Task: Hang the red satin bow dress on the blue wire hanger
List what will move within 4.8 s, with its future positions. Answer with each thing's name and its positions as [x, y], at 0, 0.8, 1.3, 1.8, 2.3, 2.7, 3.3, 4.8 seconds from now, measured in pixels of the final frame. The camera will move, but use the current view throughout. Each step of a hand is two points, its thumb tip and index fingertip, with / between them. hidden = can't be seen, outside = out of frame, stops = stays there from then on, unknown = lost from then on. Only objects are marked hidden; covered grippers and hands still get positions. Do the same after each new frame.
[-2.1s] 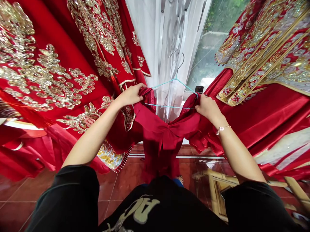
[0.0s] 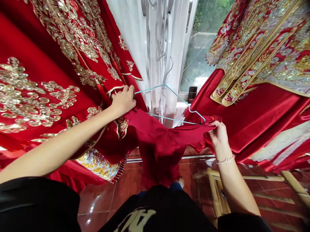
red satin bow dress: [164, 142] [163, 142] [162, 140] [161, 143] [161, 162] [170, 170] [180, 177] [174, 172]
blue wire hanger: [165, 103] [167, 105] [166, 106] [166, 108] [155, 105] stops
left hand: [134, 100]/[136, 92] [127, 95]/[129, 94] [124, 91]/[126, 92] [116, 96]/[119, 92] [122, 136]/[130, 133] [129, 149]/[135, 147] [146, 167]/[145, 164] [141, 145]/[147, 143]
right hand: [210, 123]/[214, 122] [211, 127]/[213, 125] [214, 125]/[217, 124] [214, 125]/[218, 125] [196, 142]/[200, 141] [204, 153]/[212, 158] [211, 170]/[220, 180] [205, 161]/[212, 164]

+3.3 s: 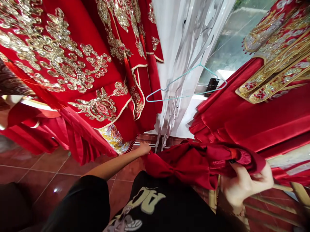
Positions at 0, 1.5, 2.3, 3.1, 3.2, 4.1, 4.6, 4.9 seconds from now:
red satin bow dress: [189, 164] [186, 157] [176, 152] [179, 156] [180, 156] [178, 146] [185, 137] [186, 135]
blue wire hanger: [191, 82] [191, 82] [191, 82] [191, 82] [191, 82] [191, 82] [191, 82] [201, 75]
left hand: [153, 150]/[152, 147] [155, 128]/[160, 128] [181, 146]/[178, 140] [173, 141]/[171, 144] [173, 141]/[171, 144] [151, 147]/[152, 136] [153, 149]/[154, 141] [152, 147]/[152, 137]
right hand: [232, 160]/[240, 170] [225, 152]/[232, 155] [191, 148]/[195, 137] [202, 154]/[200, 145] [207, 157]/[204, 150] [218, 118]/[220, 110] [219, 93]/[219, 88] [217, 92]/[214, 86]

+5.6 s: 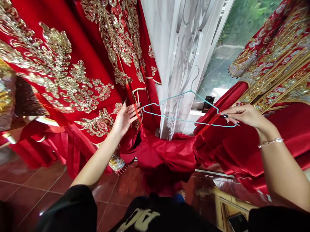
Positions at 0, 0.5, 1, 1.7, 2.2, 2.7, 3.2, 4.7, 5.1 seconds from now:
red satin bow dress: [164, 158] [164, 158] [167, 157] [167, 156] [167, 155] [170, 148] [173, 147] [168, 147] [169, 148]
blue wire hanger: [188, 108] [187, 109] [184, 108] [182, 106] [182, 106] [182, 106] [183, 107] [184, 109] [182, 107]
left hand: [125, 101]/[138, 104] [149, 86]/[156, 100] [149, 138]/[149, 140] [139, 147]/[134, 149] [133, 125]/[133, 124] [141, 106]/[141, 102] [157, 102]/[159, 100] [156, 103]/[162, 95] [143, 105]/[148, 96]
right hand: [225, 115]/[218, 114] [220, 117]/[217, 118] [217, 121]/[213, 116] [202, 147]/[202, 146] [216, 140]/[228, 130] [217, 128]/[249, 118] [220, 124]/[251, 104] [218, 124]/[213, 120] [219, 130]/[219, 119]

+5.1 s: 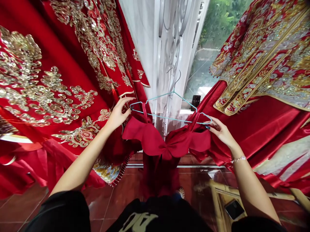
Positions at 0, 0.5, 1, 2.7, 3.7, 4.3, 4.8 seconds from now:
red satin bow dress: [163, 150] [162, 147] [163, 147] [165, 147] [164, 140] [159, 133] [161, 141]
left hand: [132, 109]/[137, 100] [127, 115]/[127, 117] [142, 89]/[142, 92] [179, 116]/[180, 116] [181, 122]/[186, 119] [137, 144]/[137, 136] [148, 113]/[147, 96]
right hand: [207, 127]/[206, 116] [204, 120]/[203, 108] [209, 115]/[204, 112] [214, 116]/[218, 103] [191, 86]/[191, 76] [197, 145]/[200, 142] [194, 116]/[195, 106]

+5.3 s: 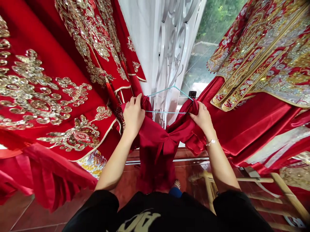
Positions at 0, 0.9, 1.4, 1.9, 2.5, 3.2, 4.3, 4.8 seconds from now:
red satin bow dress: [161, 143] [164, 143] [166, 140] [165, 142] [167, 143] [165, 143] [166, 142] [161, 147]
blue wire hanger: [171, 101] [172, 103] [172, 105] [174, 105] [177, 105] [175, 104] [173, 106] [171, 108]
left hand: [139, 109]/[141, 94] [140, 107]/[141, 93] [132, 95]/[136, 91] [123, 99]/[126, 98] [121, 107]/[130, 105] [123, 110]/[132, 109] [123, 109]/[128, 103] [123, 111]/[126, 103]
right hand: [191, 113]/[195, 102] [202, 116]/[200, 110] [205, 115]/[207, 115] [209, 117]/[211, 118] [210, 113]/[210, 113] [206, 113]/[204, 111] [212, 110]/[212, 110] [214, 119]/[216, 118]

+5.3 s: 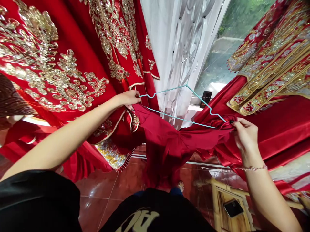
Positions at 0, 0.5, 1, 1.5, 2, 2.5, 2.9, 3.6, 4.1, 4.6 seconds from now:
red satin bow dress: [170, 143] [174, 142] [174, 160] [181, 171] [181, 175] [181, 174] [172, 170] [175, 168] [169, 170] [162, 170]
left hand: [140, 103]/[141, 101] [143, 104]/[142, 105] [146, 138]/[151, 136] [144, 171]/[146, 173] [149, 173]/[146, 173] [147, 150]/[144, 154] [166, 165]/[173, 162] [169, 155]/[169, 155] [171, 164]/[177, 161] [161, 168]/[171, 159]
right hand: [231, 124]/[231, 120] [234, 126]/[237, 127] [206, 149]/[207, 148] [213, 156]/[216, 154] [218, 165]/[222, 166] [217, 166]/[221, 168] [201, 156]/[205, 155] [199, 155]/[201, 153] [190, 164]/[186, 160] [178, 165]/[171, 166]

